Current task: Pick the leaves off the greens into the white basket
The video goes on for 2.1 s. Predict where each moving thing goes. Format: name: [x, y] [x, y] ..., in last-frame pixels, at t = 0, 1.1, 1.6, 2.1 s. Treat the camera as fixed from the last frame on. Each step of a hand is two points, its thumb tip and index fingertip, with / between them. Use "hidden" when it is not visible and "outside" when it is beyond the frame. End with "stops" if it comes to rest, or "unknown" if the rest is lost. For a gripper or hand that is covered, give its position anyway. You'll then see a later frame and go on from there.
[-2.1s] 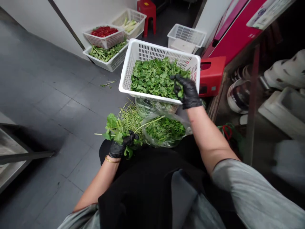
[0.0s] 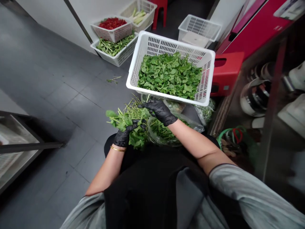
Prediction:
right hand: [140, 104]/[142, 107] [156, 107]/[158, 108] [161, 93]/[162, 96] [138, 116]/[142, 117]

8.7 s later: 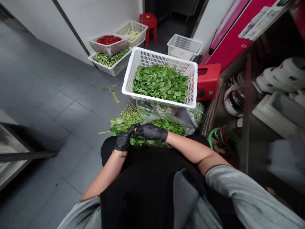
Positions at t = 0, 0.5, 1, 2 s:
bunch of leafy greens: hidden [120, 131] [135, 133] [124, 130]

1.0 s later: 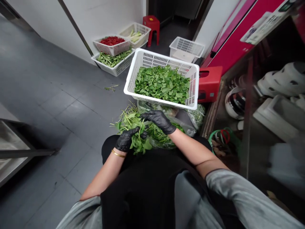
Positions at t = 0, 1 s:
bunch of leafy greens: [136, 132] [125, 129]
left hand: [140, 129]/[139, 126] [131, 129]/[129, 134]
right hand: [143, 117]/[142, 119] [162, 102]/[159, 105]

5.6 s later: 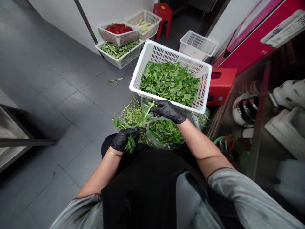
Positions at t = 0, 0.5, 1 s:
bunch of leafy greens: [130, 130] [137, 130] [122, 136]
right hand: [149, 107]/[152, 109] [140, 125]/[141, 123] [163, 103]/[163, 109]

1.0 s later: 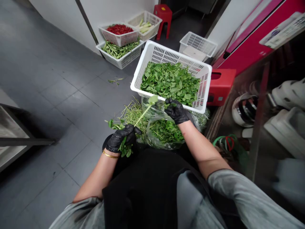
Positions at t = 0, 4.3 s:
right hand: [164, 102]/[164, 108] [139, 123]/[141, 126]

